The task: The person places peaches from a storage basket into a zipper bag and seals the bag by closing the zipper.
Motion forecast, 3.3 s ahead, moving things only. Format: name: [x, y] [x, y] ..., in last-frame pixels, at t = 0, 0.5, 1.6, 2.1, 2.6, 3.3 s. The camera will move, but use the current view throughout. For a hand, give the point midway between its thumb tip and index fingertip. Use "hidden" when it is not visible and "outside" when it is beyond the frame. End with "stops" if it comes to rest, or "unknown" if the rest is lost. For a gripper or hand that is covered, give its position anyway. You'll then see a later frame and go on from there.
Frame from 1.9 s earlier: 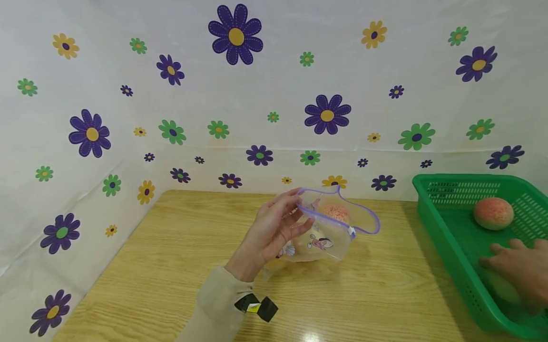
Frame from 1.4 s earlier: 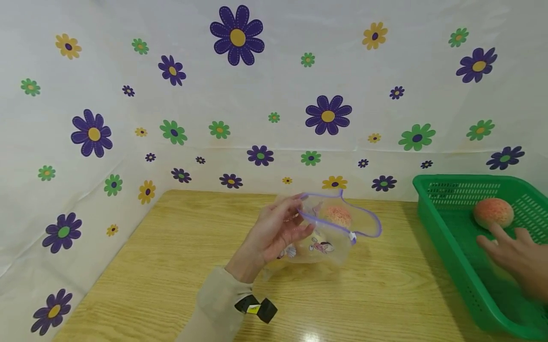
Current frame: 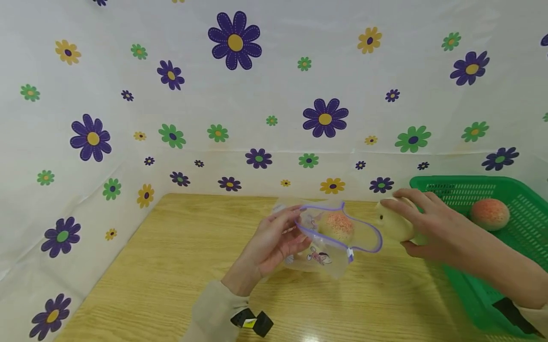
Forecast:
clear zipper bag with purple trim: [322, 242] [321, 242] [315, 248] [308, 234] [292, 221] [316, 246]
yellowish peach: [396, 219] [356, 226] [333, 253] [315, 248] [301, 238] [316, 272]
speckled pink and yellow peach: [337, 228] [337, 228] hidden [327, 225] [319, 215] [331, 234]
left hand: [292, 208] [293, 208] [294, 210] [282, 191] [269, 173] [298, 212]
right hand: [376, 222] [339, 228] [318, 251] [338, 241] [333, 219] [349, 236]

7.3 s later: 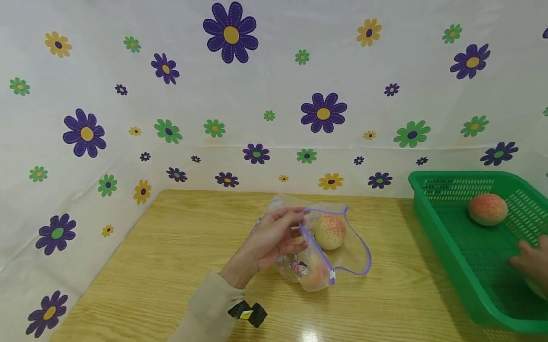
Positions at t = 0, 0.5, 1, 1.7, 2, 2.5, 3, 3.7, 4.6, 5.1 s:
pink and yellow peach: hidden hidden [516, 247] [510, 232] [505, 222] [483, 218] [456, 217] [416, 218] [378, 233] [358, 241]

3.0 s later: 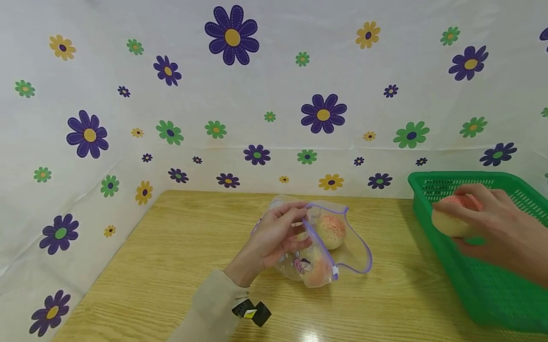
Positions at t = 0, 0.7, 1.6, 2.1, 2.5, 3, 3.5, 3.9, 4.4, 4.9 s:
clear zipper bag with purple trim: [313, 243] [312, 246] [312, 247] [309, 246] [307, 247] [306, 247] [305, 247] [305, 246] [305, 240] [301, 228]
yellowish peach: [315, 271] [315, 271] [315, 271] [315, 271] [315, 271] [315, 271] [315, 271] [315, 271] [315, 271] [311, 254]
pink and yellow peach: [455, 217] [415, 218] [378, 233] [358, 241] [344, 243] [337, 243] [335, 243] [336, 241] [331, 235] [314, 214]
left hand: [297, 206] [299, 211] [301, 214] [301, 214] [301, 214] [302, 214] [301, 213] [302, 214] [299, 203] [293, 178]
right hand: [427, 225] [387, 228] [352, 241] [336, 246] [326, 250] [316, 248] [316, 248] [320, 245] [318, 242] [310, 216]

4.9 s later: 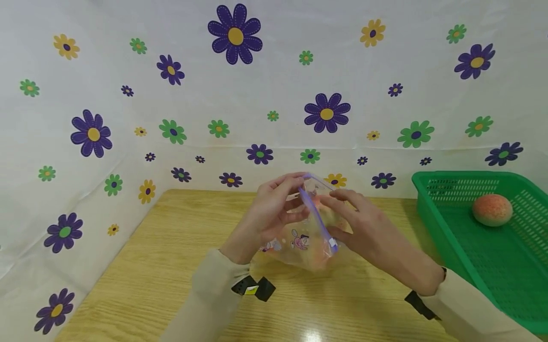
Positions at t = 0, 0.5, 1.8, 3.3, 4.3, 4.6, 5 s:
clear zipper bag with purple trim: [304, 228] [300, 231] [303, 243] stops
yellowish peach: [315, 255] [303, 256] [303, 266] stops
pink and yellow peach: [317, 214] [307, 221] [311, 230] stops
left hand: [296, 178] [287, 186] [291, 199] stops
right hand: [313, 215] [334, 214] [397, 202] [433, 193] [443, 194] [447, 193] [449, 193]

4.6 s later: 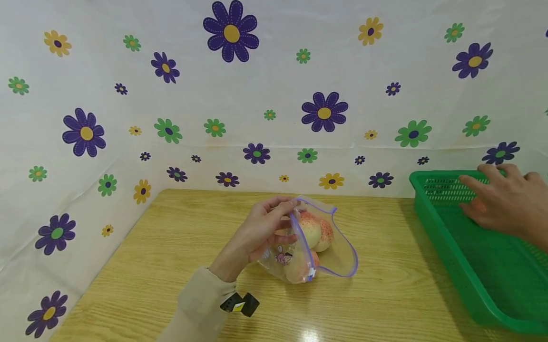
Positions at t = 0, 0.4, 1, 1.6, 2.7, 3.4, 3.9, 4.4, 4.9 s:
reddish peach: [485, 208] [485, 208] [485, 210] [486, 213] hidden [493, 207] [491, 199] [486, 196] [484, 192]
right hand: [444, 193] [447, 193] [450, 199] [459, 202] unknown

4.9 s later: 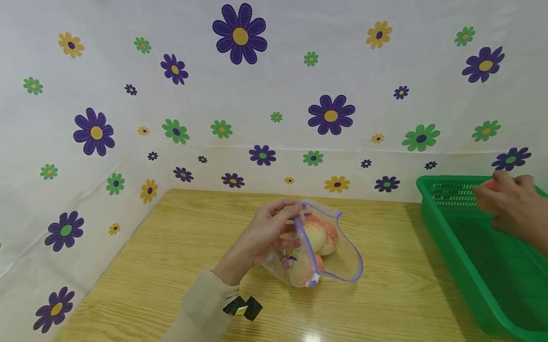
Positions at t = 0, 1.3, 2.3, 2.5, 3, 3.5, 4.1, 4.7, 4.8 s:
reddish peach: [494, 198] [470, 195] [436, 200] [429, 202] [407, 209] [371, 231] [339, 253] [334, 256] [332, 256]
left hand: [292, 206] [293, 206] [293, 205] [293, 206] [294, 208] [297, 210] [297, 209] [295, 230] [298, 245]
right hand: [466, 204] [444, 204] [413, 212] [407, 214] [380, 217] [352, 240] [326, 260] [318, 258] [316, 257]

